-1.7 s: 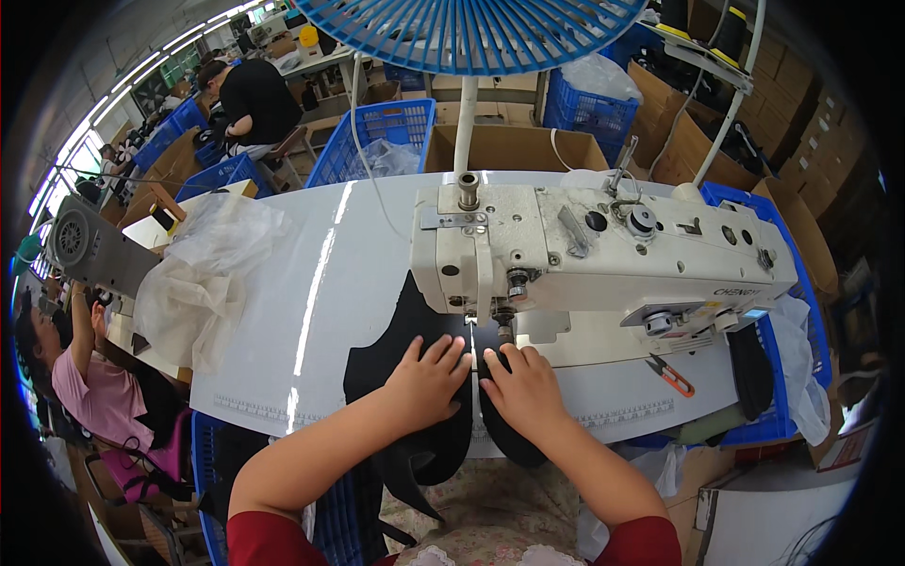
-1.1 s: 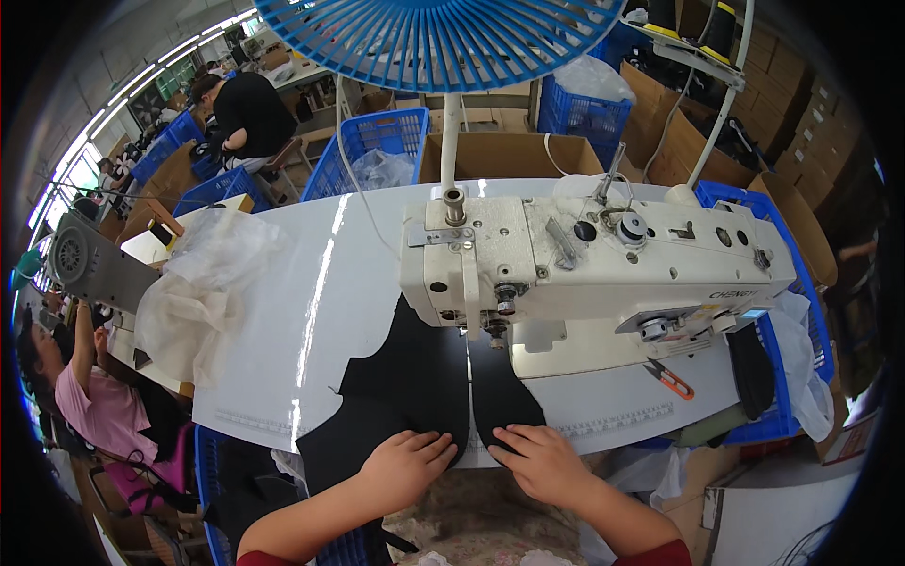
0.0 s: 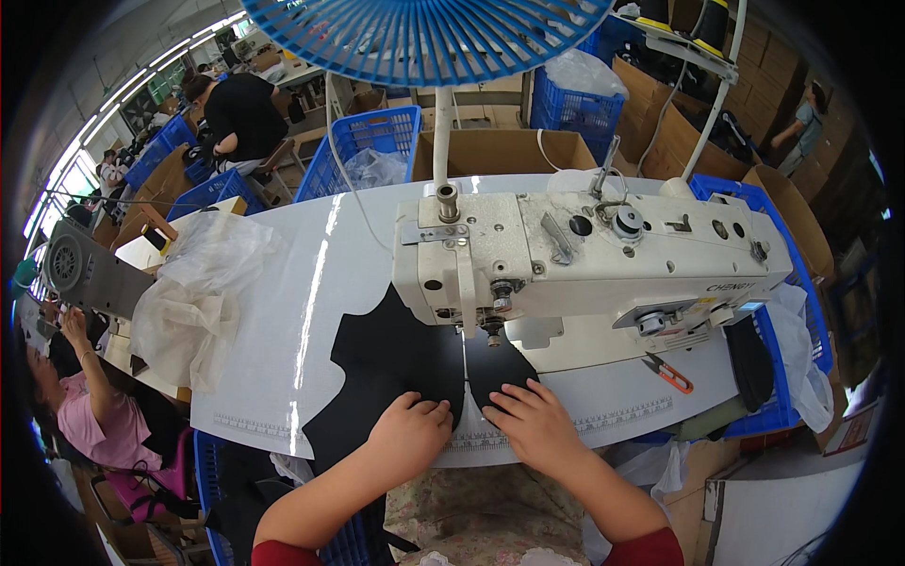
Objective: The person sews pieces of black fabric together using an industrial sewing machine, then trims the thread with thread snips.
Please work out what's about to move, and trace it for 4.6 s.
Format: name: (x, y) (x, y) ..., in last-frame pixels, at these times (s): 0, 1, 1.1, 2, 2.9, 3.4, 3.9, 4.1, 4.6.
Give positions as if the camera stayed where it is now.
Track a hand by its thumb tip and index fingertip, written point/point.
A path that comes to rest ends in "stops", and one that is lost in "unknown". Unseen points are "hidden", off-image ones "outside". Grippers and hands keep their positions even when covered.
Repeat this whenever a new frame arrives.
large black fabric piece: (389, 365) (381, 344) (382, 342) (369, 332) (372, 330) (372, 324) (374, 318) (376, 317) (375, 325)
small black fabric piece: (496, 371) (499, 348) (500, 344) (505, 331) (492, 354) hidden hidden hidden hidden
left hand: (434, 436)/(446, 416) (435, 400)/(443, 381) (436, 396)/(444, 377) (433, 364)/(444, 349) (424, 385)/(440, 377) (435, 376)/(441, 367) (438, 371)/(437, 368) (436, 379)/(437, 373) (447, 369)/(444, 369)
right hand: (508, 428)/(492, 411) (503, 390)/(486, 376) (502, 386)/(487, 372) (491, 358)/(476, 346) (503, 364)/(487, 357) (493, 358)/(472, 350) (493, 360)/(487, 358) (492, 362)/(488, 360) (482, 350)/(474, 344)

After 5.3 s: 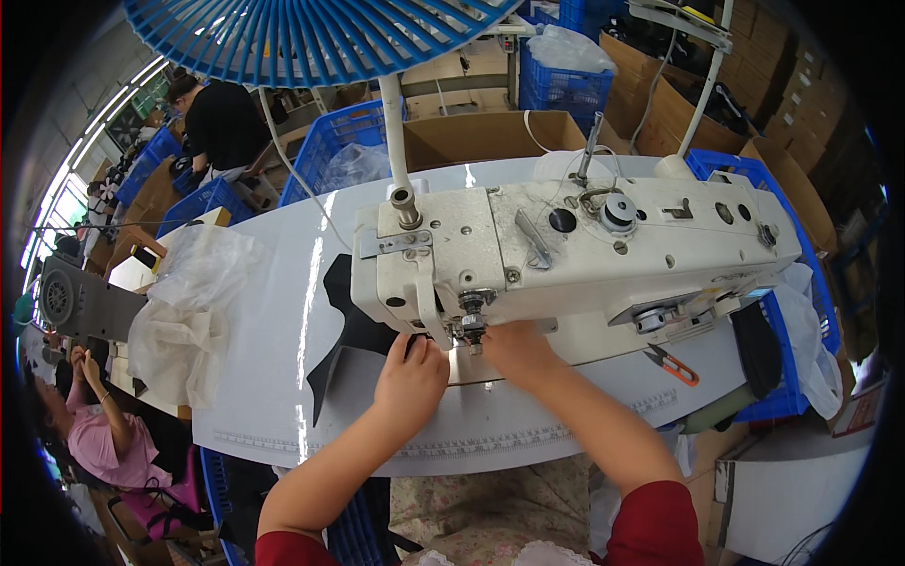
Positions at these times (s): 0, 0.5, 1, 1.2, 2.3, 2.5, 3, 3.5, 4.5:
left hand: (435, 368)/(435, 356) (439, 376)/(438, 368) (440, 369)/(437, 370) (443, 366)/(439, 365) (432, 368)/(429, 363) (432, 370)/(429, 367) (435, 362)/(436, 352) (415, 360)/(419, 337) (431, 377)/(429, 369)
right hand: (482, 346)/(479, 335) (487, 339)/(481, 320) (484, 353)/(485, 349) (474, 355)/(474, 349) (482, 356)/(482, 352) (477, 354)/(470, 344) (462, 356)/(462, 352) (500, 320)/(502, 318) (496, 360)/(492, 354)

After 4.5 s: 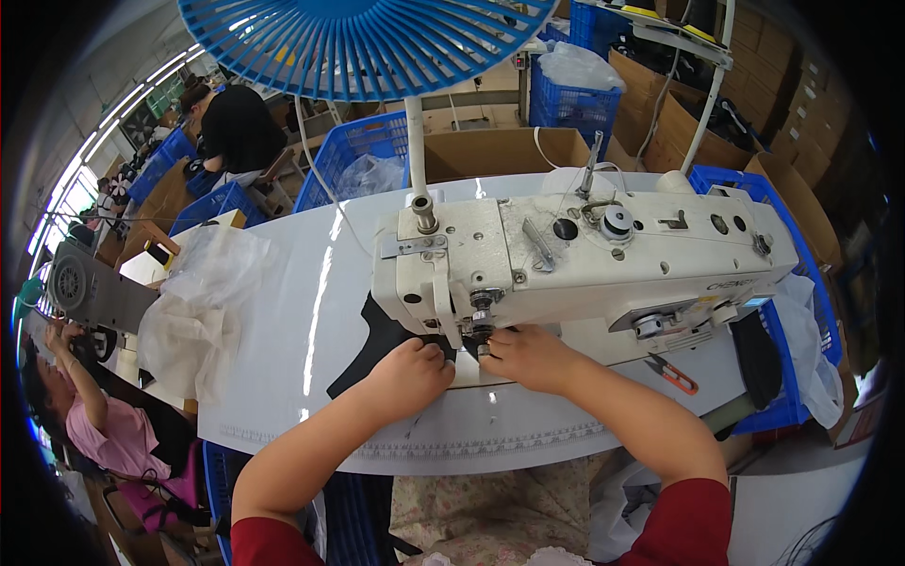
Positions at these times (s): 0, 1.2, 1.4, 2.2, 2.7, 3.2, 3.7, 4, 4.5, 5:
large black fabric piece: (379, 340) (375, 350) (367, 344) (355, 341) (358, 346) (363, 345) (371, 349) (371, 347) stops
left hand: (438, 380)/(437, 372) (437, 375)/(442, 357) (413, 375)/(423, 348) (415, 374)/(421, 360) (423, 382)/(433, 368) (430, 380)/(440, 366) (437, 382)/(442, 368) (442, 377)/(443, 367) (441, 373)/(443, 363) (420, 378)/(427, 349)
right hand: (501, 366)/(498, 359) (482, 369)/(479, 359) (510, 362)/(498, 343) (509, 338)/(497, 339) (502, 358)/(496, 350) (502, 369)/(495, 358) (495, 366)/(490, 360) (492, 364)/(490, 359) (486, 361)/(475, 349) (510, 349)/(506, 337)

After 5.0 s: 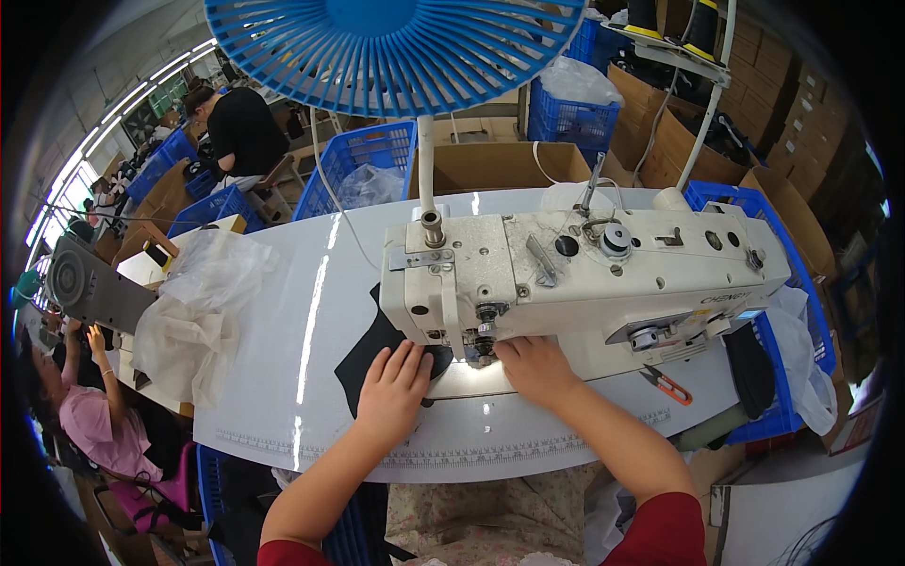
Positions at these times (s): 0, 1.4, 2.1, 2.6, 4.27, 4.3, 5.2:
large black fabric piece: (373, 351) (393, 355) (391, 353) (381, 356) (398, 358) (399, 358) (413, 361)
small black fabric piece: (484, 358) (530, 346) (530, 344) (524, 340) (521, 348) stops
left hand: (419, 388)/(426, 359) (438, 396)/(438, 388) (436, 385)/(434, 380) (435, 390)/(438, 371) (450, 391)/(451, 375) (450, 390)/(451, 375) (446, 400)/(448, 395)
right hand: (507, 361)/(504, 349) (489, 389)/(479, 377) (479, 380)/(484, 374) (504, 363)/(502, 351) (480, 383)/(480, 367) (480, 382)/(479, 366) (481, 392)/(480, 379)

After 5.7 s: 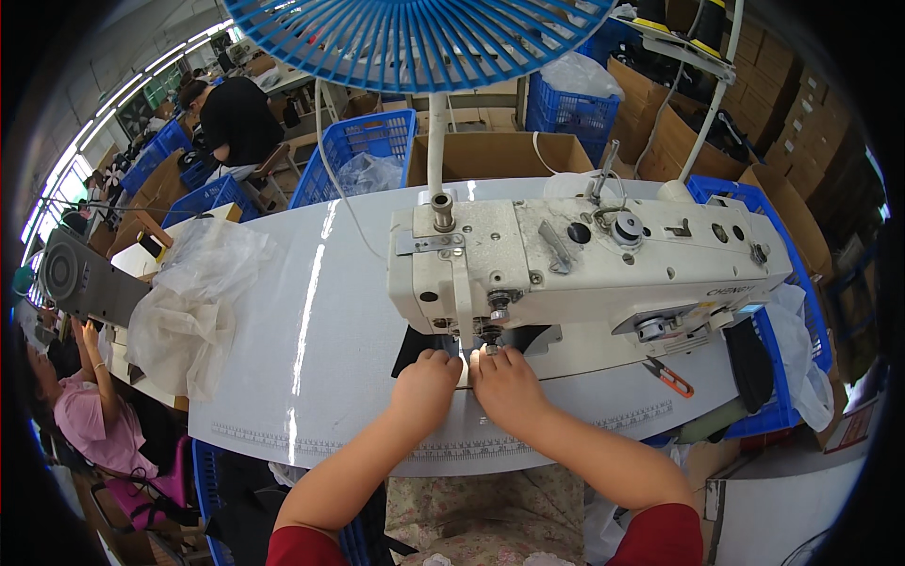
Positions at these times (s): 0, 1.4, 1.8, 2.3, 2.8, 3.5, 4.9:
left hand: (446, 380)/(449, 373) (450, 368)/(464, 351) (450, 369)/(464, 353) (446, 370)/(461, 353) (443, 368)/(446, 363) stops
right hand: (484, 381)/(485, 367) (514, 382)/(503, 370) (516, 352)/(509, 338) (514, 342)/(511, 335) (507, 353)/(502, 346) (493, 366)/(496, 358) (472, 369)/(474, 368)

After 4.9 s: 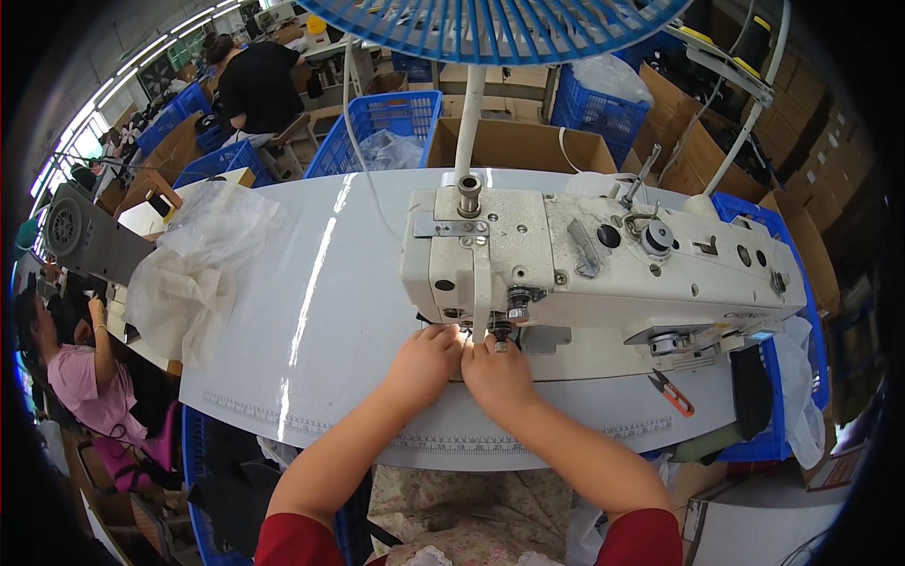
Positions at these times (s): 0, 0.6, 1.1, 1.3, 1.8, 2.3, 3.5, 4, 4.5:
left hand: (448, 363)/(454, 348) (446, 356)/(454, 341) (438, 328)/(446, 316) (432, 343)/(442, 329) (439, 345)/(442, 334) (445, 360)/(444, 362) (447, 369)/(446, 367) (445, 360)/(445, 351) (447, 373)/(445, 371)
right hand: (476, 361)/(478, 361) (470, 361)/(471, 359) (487, 352)/(486, 340) (484, 348)/(490, 333) (498, 340)/(498, 337) (484, 358)/(486, 353) (486, 361)/(486, 355) (490, 349)/(490, 342) (494, 366)/(494, 360)

